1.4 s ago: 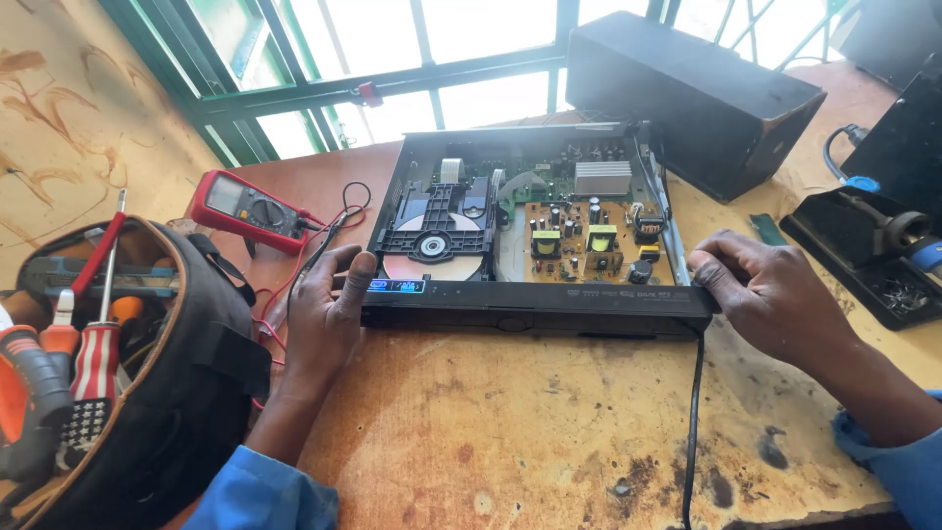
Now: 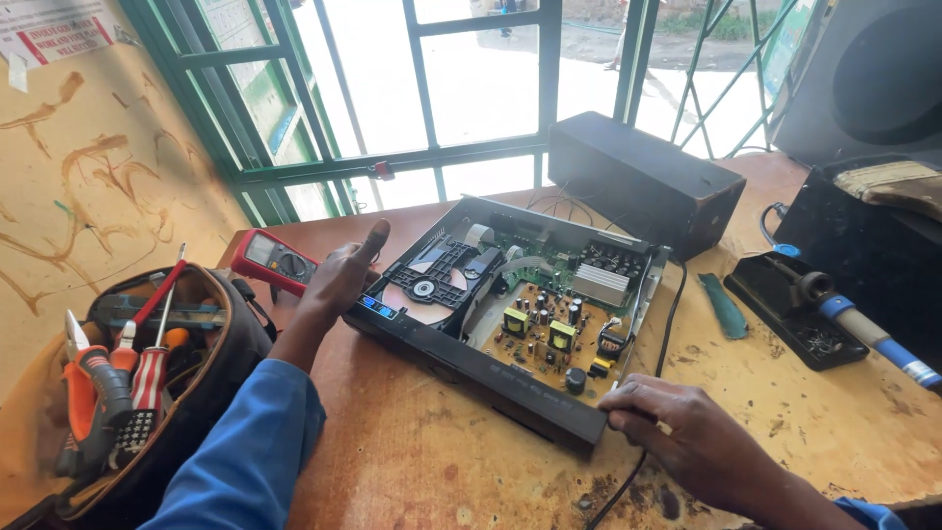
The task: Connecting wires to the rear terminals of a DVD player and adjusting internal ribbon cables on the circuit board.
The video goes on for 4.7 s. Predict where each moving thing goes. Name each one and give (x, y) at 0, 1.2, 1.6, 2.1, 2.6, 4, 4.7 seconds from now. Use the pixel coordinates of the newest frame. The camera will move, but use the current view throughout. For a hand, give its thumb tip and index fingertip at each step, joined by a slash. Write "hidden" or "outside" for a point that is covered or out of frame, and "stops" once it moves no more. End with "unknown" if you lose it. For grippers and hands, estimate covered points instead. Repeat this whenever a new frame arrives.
open DVD player: (508, 306) (491, 314) (495, 312) (498, 307) (467, 291) (492, 256) (501, 259)
thin black speaker wire with yellow tape: (567, 209) (567, 209) (567, 209) (567, 209) (567, 209) (606, 292) (605, 294)
left hand: (380, 223)/(378, 265) (459, 287)/(426, 297) (516, 456)/(493, 427) (480, 438)/(460, 420) (384, 388)/(379, 374) (543, 342)/(537, 315) (505, 319)/(521, 307)
right hand: (614, 417)/(599, 413) (582, 310)/(583, 307) (610, 297)/(616, 294) (612, 316)/(620, 321) (542, 349)/(565, 354) (562, 348)/(559, 347) (553, 349)/(552, 347)

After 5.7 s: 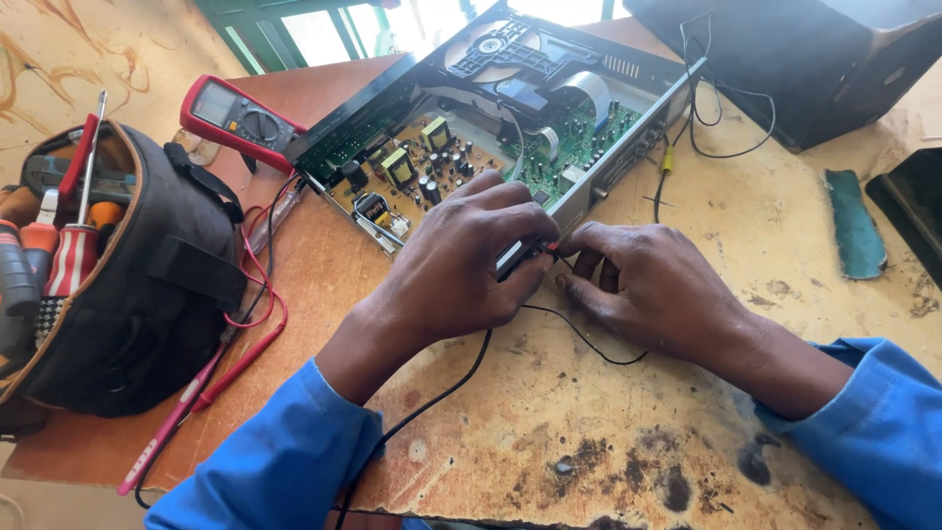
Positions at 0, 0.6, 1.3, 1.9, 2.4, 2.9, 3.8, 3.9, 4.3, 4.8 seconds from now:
thin black speaker wire with yellow tape: (656, 209) (663, 195) (618, 211) (616, 221) (602, 224) (543, 231) (591, 203) (600, 201) (632, 194) (626, 195)
left hand: (551, 260)/(551, 246) (521, 248)/(576, 241) (540, 248)/(562, 247) (549, 243)/(561, 246) (544, 237)/(553, 237) (542, 245)/(553, 238) stops

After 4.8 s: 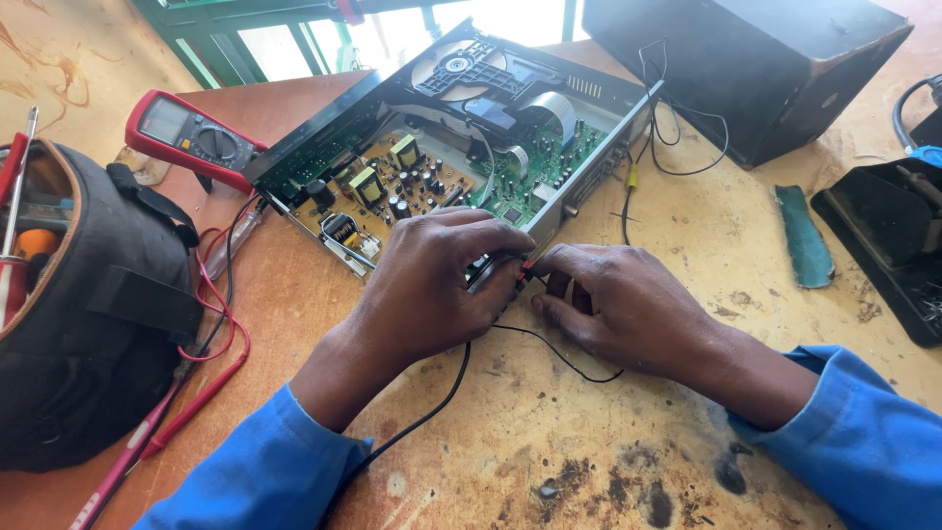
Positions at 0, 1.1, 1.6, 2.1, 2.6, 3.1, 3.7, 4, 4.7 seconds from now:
open DVD player: (455, 159) (454, 158) (453, 159) (452, 159) (452, 158) (451, 159) (468, 155) (477, 153) (486, 158)
right hand: (538, 305)/(528, 271) (535, 304)/(528, 270) (537, 304)/(531, 274) (537, 304)/(532, 275) (537, 305)/(529, 273) (538, 304)/(530, 276) (534, 305)/(534, 280) (533, 305)/(531, 277) (535, 307)/(542, 290)

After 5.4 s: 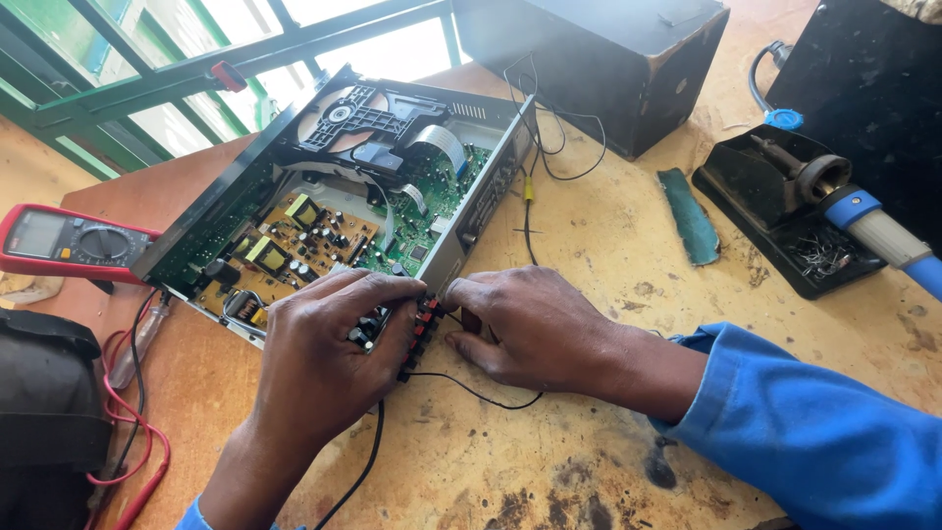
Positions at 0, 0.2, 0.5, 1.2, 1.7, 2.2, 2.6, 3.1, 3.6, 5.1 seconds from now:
open DVD player: (350, 215) (349, 216) (352, 215) (372, 204) (364, 204) (362, 205) (362, 205) (366, 203) (381, 203) (342, 240)
thin black speaker wire with yellow tape: (528, 247) (528, 248) (530, 248) (556, 324) stops
left hand: (412, 304)/(424, 294) (412, 304)/(424, 294) (413, 304)/(426, 294) (415, 303)/(427, 292) (415, 303)/(424, 291) (417, 302)/(426, 290) (415, 302)/(423, 289) (415, 304)/(424, 291) (413, 307)/(424, 292) (326, 378)/(335, 346)
right hand: (452, 341)/(458, 320) (452, 343)/(458, 321) (448, 344)/(465, 326) (525, 236)/(515, 238) (524, 237)/(513, 243) (523, 244)/(516, 255) (516, 252)/(517, 262) (524, 246)/(520, 252) (522, 249)/(523, 251) (492, 289)/(498, 305)

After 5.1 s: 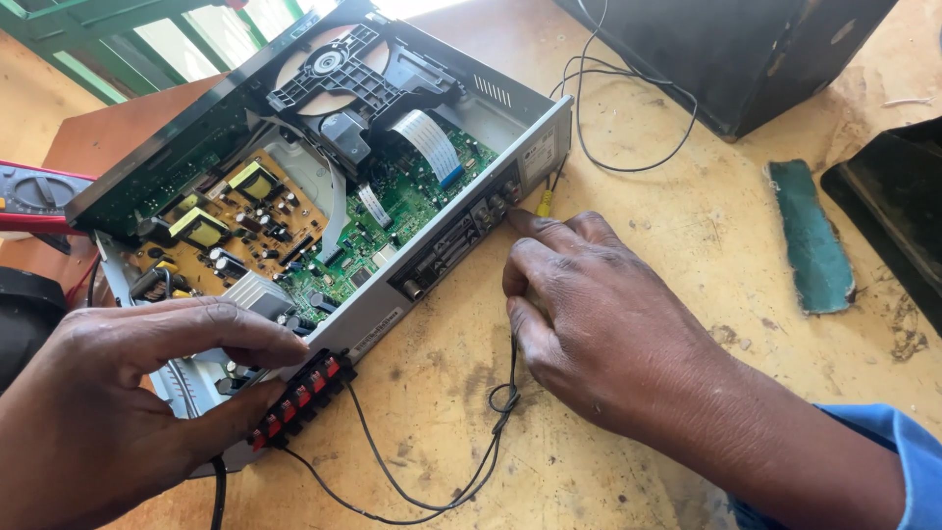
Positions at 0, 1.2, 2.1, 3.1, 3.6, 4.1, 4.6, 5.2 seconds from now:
right hand: (512, 296)/(519, 316) (508, 315)/(525, 304) (544, 276)/(526, 194) (558, 259)/(531, 190) (565, 264)/(522, 213) (607, 247)/(533, 202) (605, 268)/(512, 207) (605, 266)/(521, 200)

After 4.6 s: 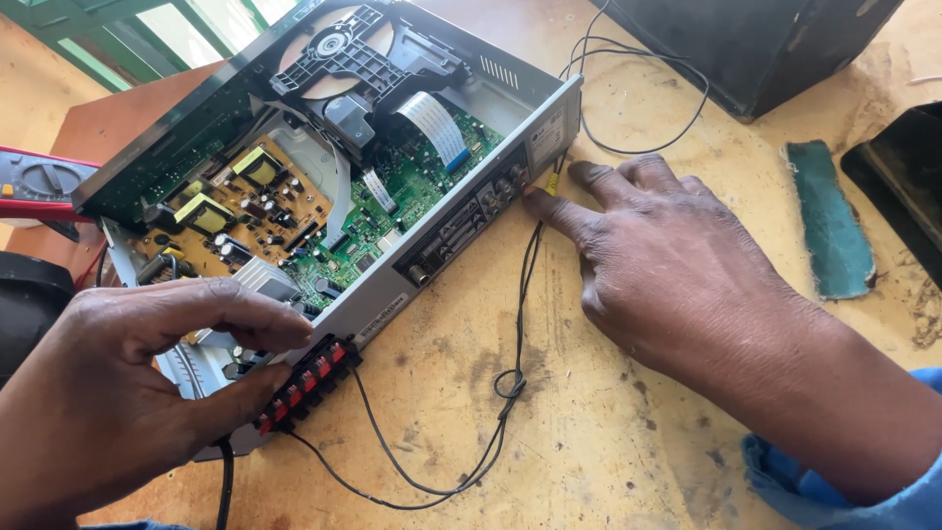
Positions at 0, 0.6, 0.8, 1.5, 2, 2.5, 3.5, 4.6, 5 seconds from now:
open DVD player: (327, 197) (327, 196) (326, 197) (324, 202) (309, 174) (314, 208) (327, 226) (318, 218) (317, 216)
left hand: (291, 381)/(303, 335) (290, 377)/(302, 335) (288, 376)/(301, 334) (290, 372)/(306, 335) (366, 298)/(375, 289) (384, 306)/(369, 322) (230, 317)/(228, 318) (211, 306)/(213, 304) (216, 305)/(213, 311)
right hand: (616, 253)/(521, 190) (616, 251)/(529, 183) (617, 248)/(529, 181) (572, 179)/(565, 139) (568, 112)/(548, 90) (577, 156)/(585, 150) (552, 258)/(590, 100) (504, 265)/(599, 95) (502, 268)/(597, 98)

